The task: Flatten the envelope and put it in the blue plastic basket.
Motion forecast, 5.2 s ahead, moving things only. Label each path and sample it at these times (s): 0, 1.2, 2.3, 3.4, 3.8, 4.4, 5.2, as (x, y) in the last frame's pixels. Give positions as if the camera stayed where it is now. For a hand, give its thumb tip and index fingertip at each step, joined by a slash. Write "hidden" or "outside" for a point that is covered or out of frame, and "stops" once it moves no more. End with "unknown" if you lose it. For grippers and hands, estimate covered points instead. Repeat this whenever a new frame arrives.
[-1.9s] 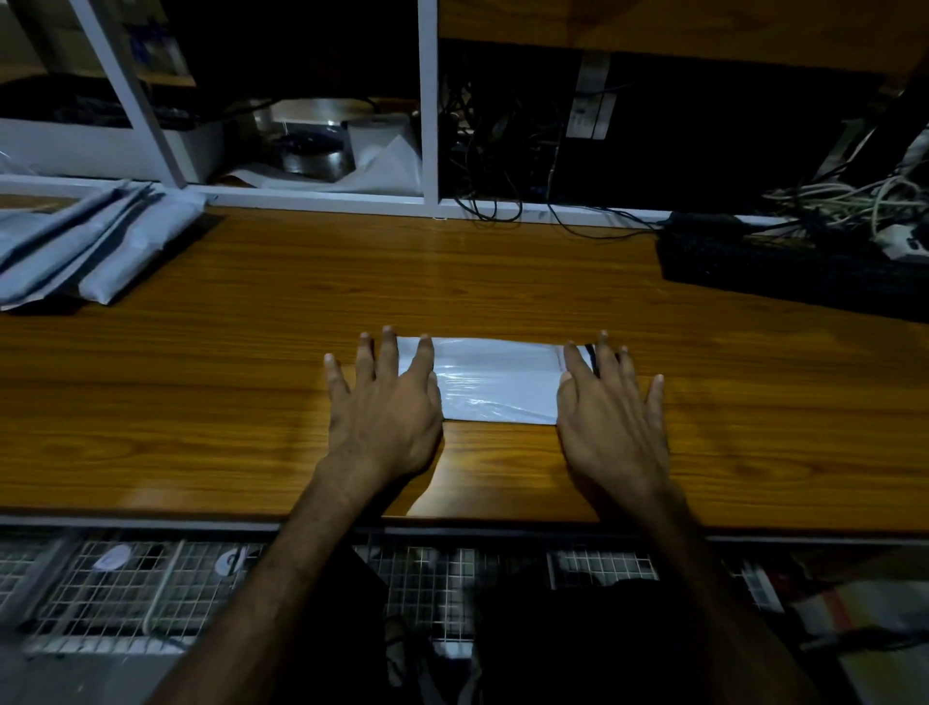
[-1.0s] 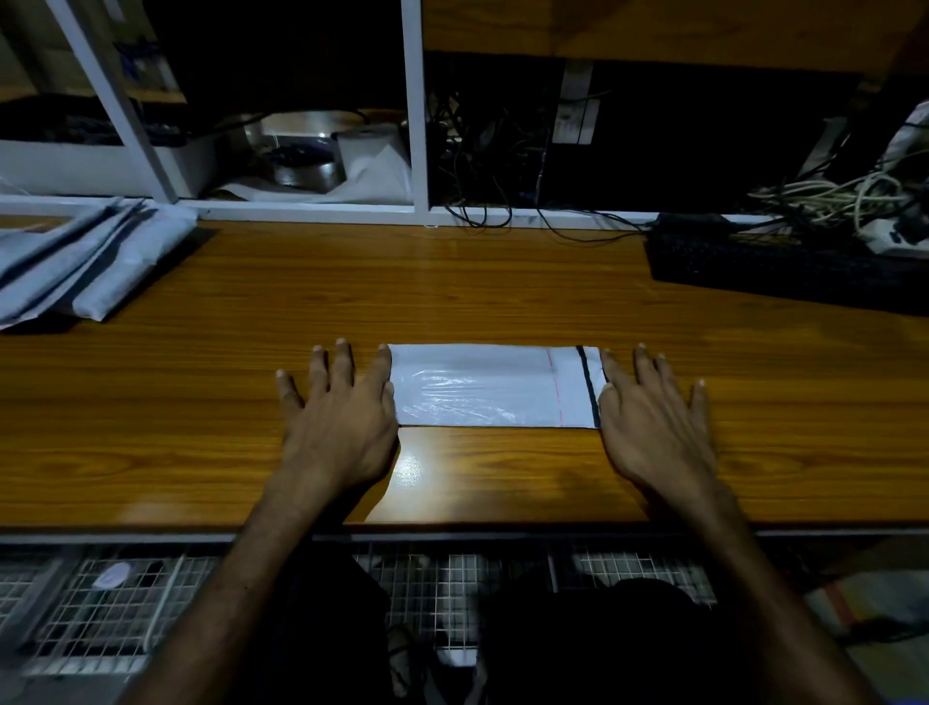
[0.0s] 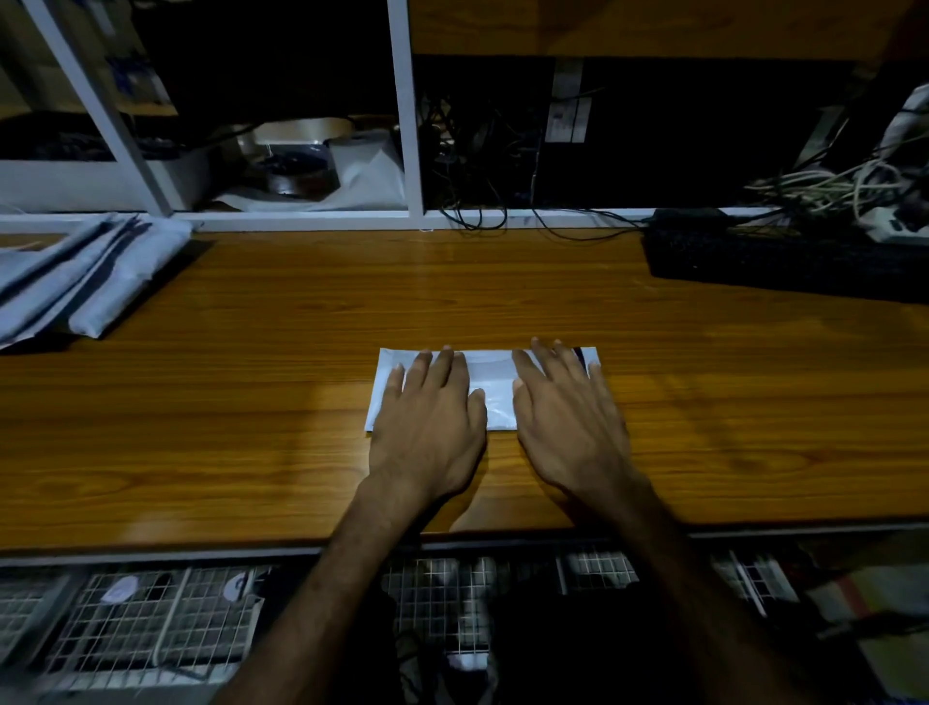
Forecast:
white envelope with black stripe: (488, 388) (490, 390) (502, 365) outside outside outside outside
left hand: (476, 389)/(455, 354) (384, 389)/(376, 351) (384, 303)/(390, 300) outside outside outside outside
right hand: (521, 377)/(522, 346) (603, 383)/(600, 349) (571, 394)/(612, 313) outside outside outside outside

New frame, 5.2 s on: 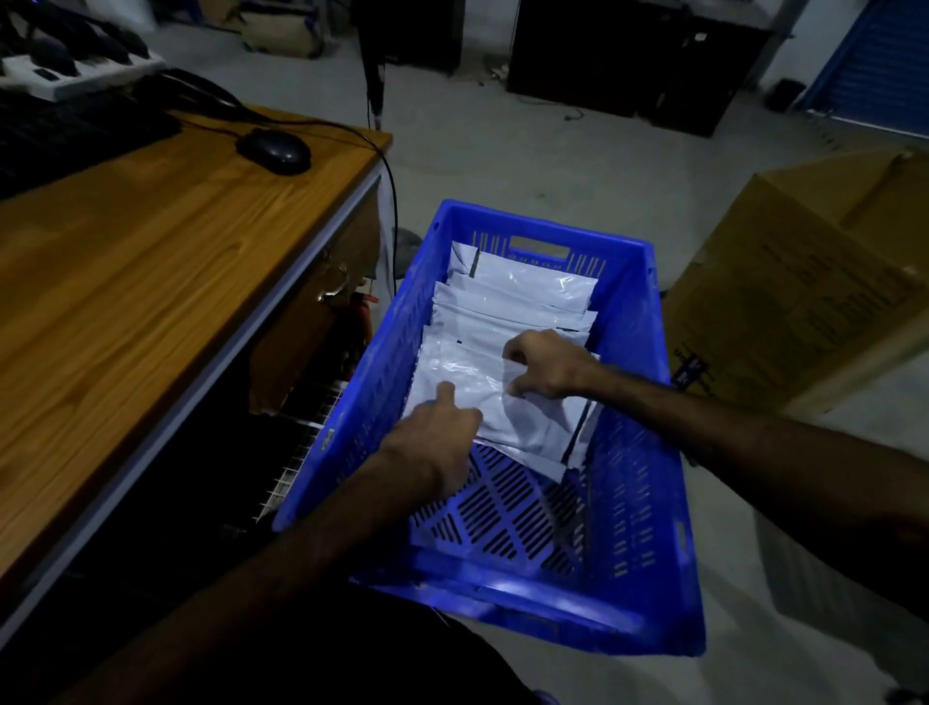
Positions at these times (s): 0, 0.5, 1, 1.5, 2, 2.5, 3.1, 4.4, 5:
white envelope with black stripe: (493, 407) (488, 400) (498, 400) (499, 391) (496, 403) (433, 433) hidden hidden hidden
left hand: (460, 458)/(468, 422) (473, 468)/(480, 436) (454, 458)/(472, 397) (461, 468)/(457, 411) (466, 473)/(458, 434) (334, 459)/(340, 411) unknown
right hand: (507, 394)/(509, 371) (541, 455)/(511, 369) (546, 492)/(527, 450) (540, 482)/(536, 438) (520, 472)/(525, 429) (442, 405)/(425, 381) unknown

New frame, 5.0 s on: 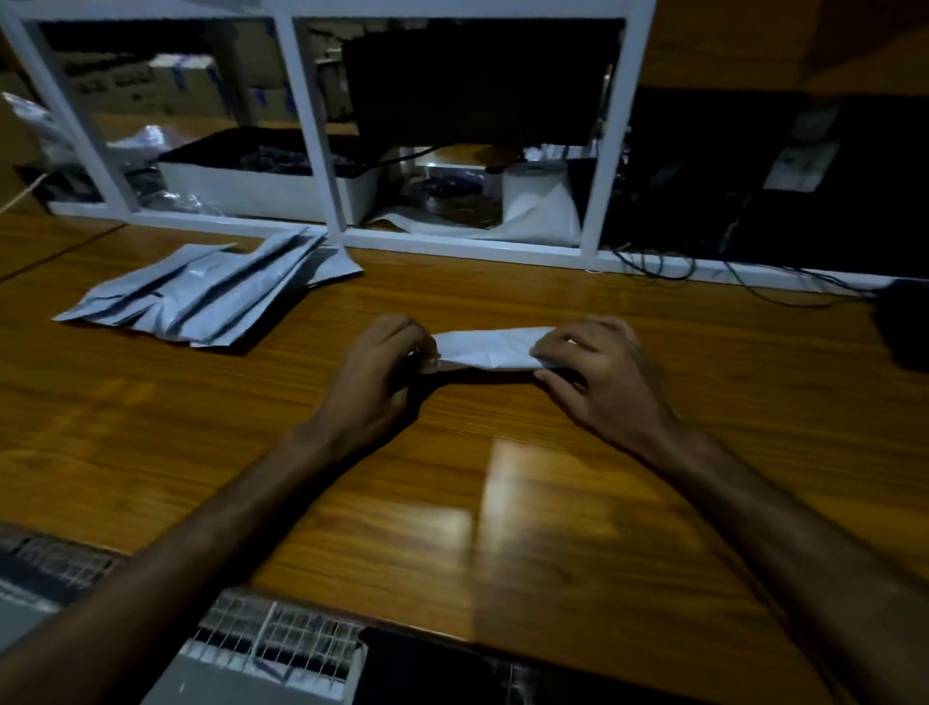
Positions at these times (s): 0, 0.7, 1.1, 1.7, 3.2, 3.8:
plain white envelope: (491, 349) (711, 460) (725, 466) (703, 458) (693, 460) (691, 458)
left hand: (433, 367)/(429, 362) (580, 463)/(576, 458) (602, 453)/(588, 455) (673, 439)/(667, 425) (664, 437)/(629, 385) (666, 437)/(583, 374)
right hand: (543, 373)/(542, 350) (728, 504)/(728, 482) (769, 490)/(759, 472) (671, 439)/(656, 404) (695, 443)/(686, 407) (691, 438)/(752, 403)

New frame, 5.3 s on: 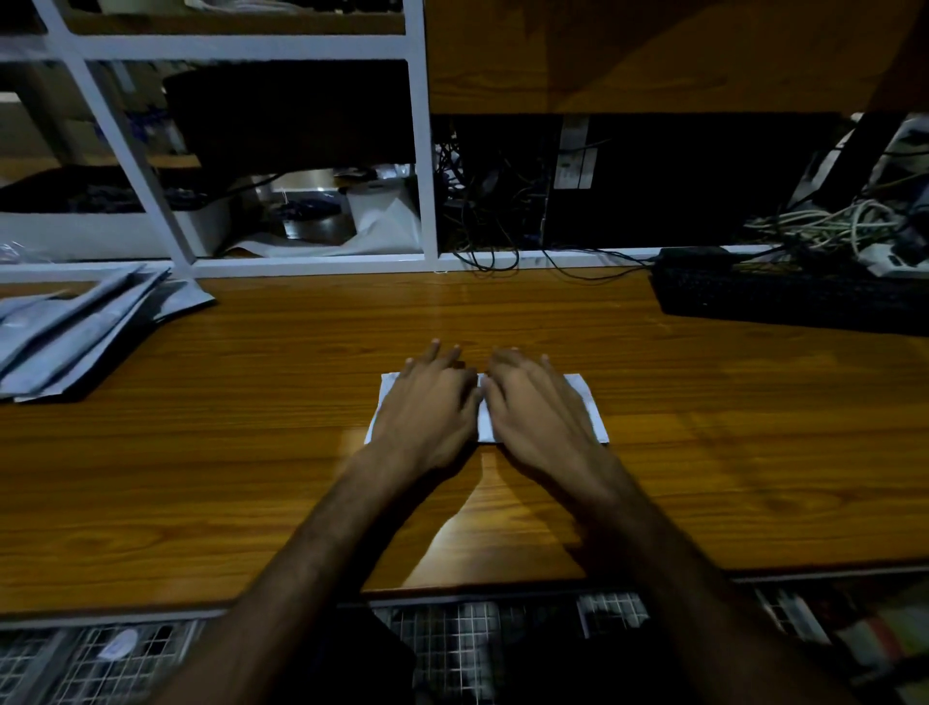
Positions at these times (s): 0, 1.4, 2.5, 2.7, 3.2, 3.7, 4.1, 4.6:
left hand: (479, 381)/(477, 377) (472, 398)/(433, 363) (391, 403)/(375, 370) (382, 403)/(369, 374) (442, 384)/(437, 368) (493, 405)/(480, 372) (489, 403)/(476, 368) (483, 401)/(460, 365)
right hand: (490, 375)/(485, 373) (491, 392)/(531, 362) (573, 399)/(585, 367) (595, 404)/(601, 369) (531, 379)/(526, 371) (486, 401)/(482, 383) (491, 398)/(493, 373) (488, 397)/(516, 365)

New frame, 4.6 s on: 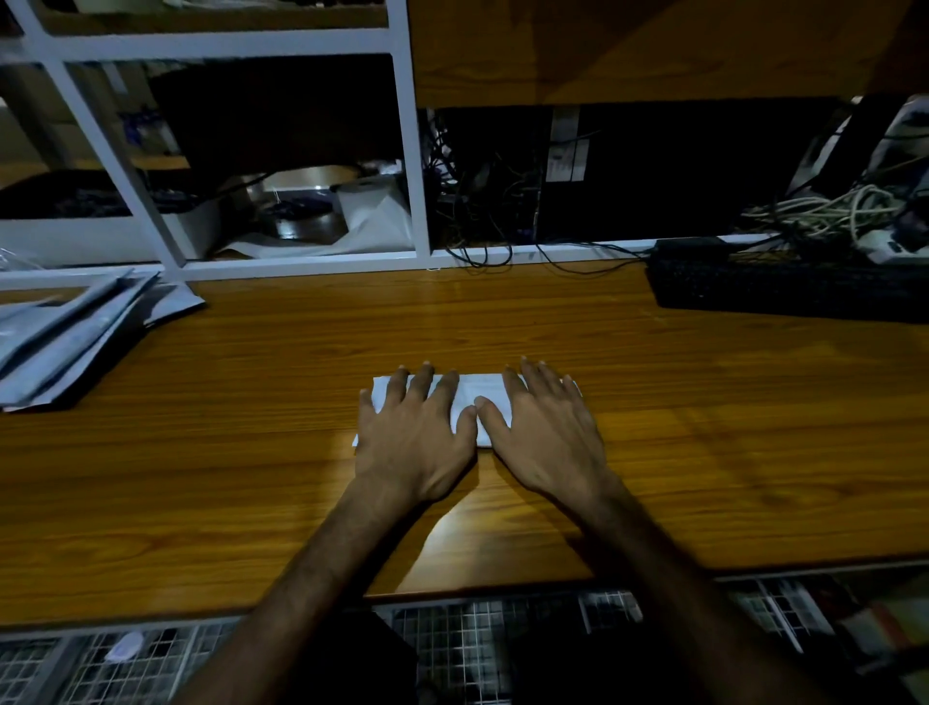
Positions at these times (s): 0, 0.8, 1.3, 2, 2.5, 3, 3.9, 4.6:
plain white envelope: (475, 410) (480, 411) (470, 409) (484, 404) (499, 414) (704, 537) outside outside
left hand: (474, 401)/(451, 365) (423, 406)/(379, 359) (362, 420)/(334, 371) (418, 407)/(422, 353) (417, 421)/(433, 376) (573, 472)/(592, 455) outside outside
right hand: (479, 396)/(508, 363) (540, 403)/(581, 366) (575, 399)/(595, 369) (522, 415)/(553, 335) (545, 438)/(566, 360) (769, 599)/(794, 549) outside outside

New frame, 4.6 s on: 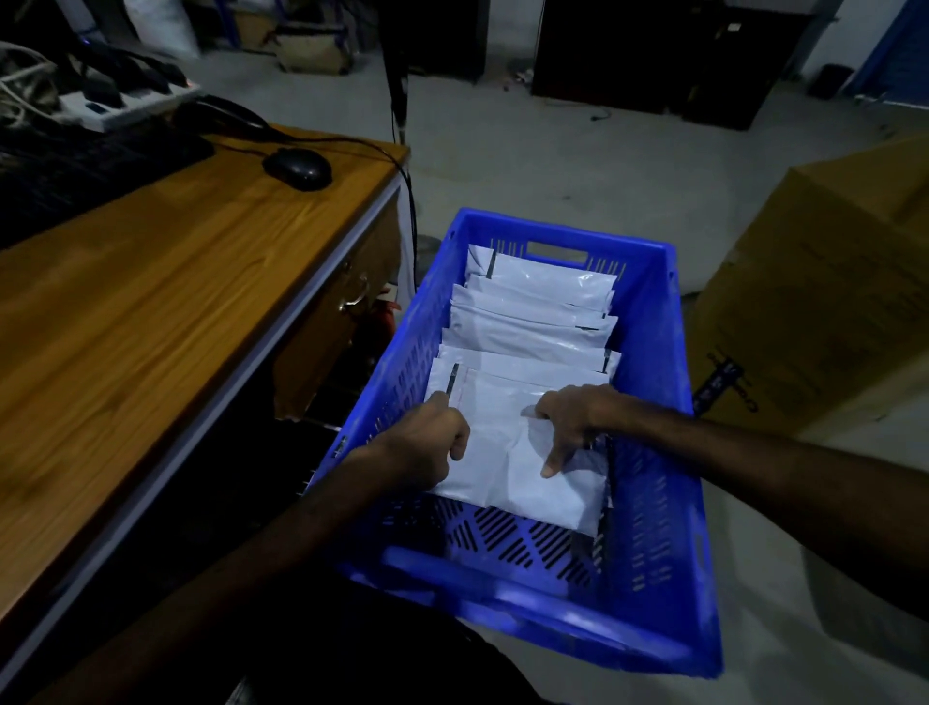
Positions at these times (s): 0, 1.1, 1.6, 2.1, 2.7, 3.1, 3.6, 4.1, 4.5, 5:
plain white envelope: (511, 462) (517, 421) (513, 418) (455, 465) hidden hidden hidden hidden hidden hidden
left hand: (420, 455)/(451, 456) (462, 467)/(468, 430) (480, 481)/(467, 444) (328, 431)/(329, 389) unknown
right hand: (543, 476)/(533, 409) (538, 503)/(545, 443) (527, 486)/(532, 447) (422, 384)/(408, 373) unknown

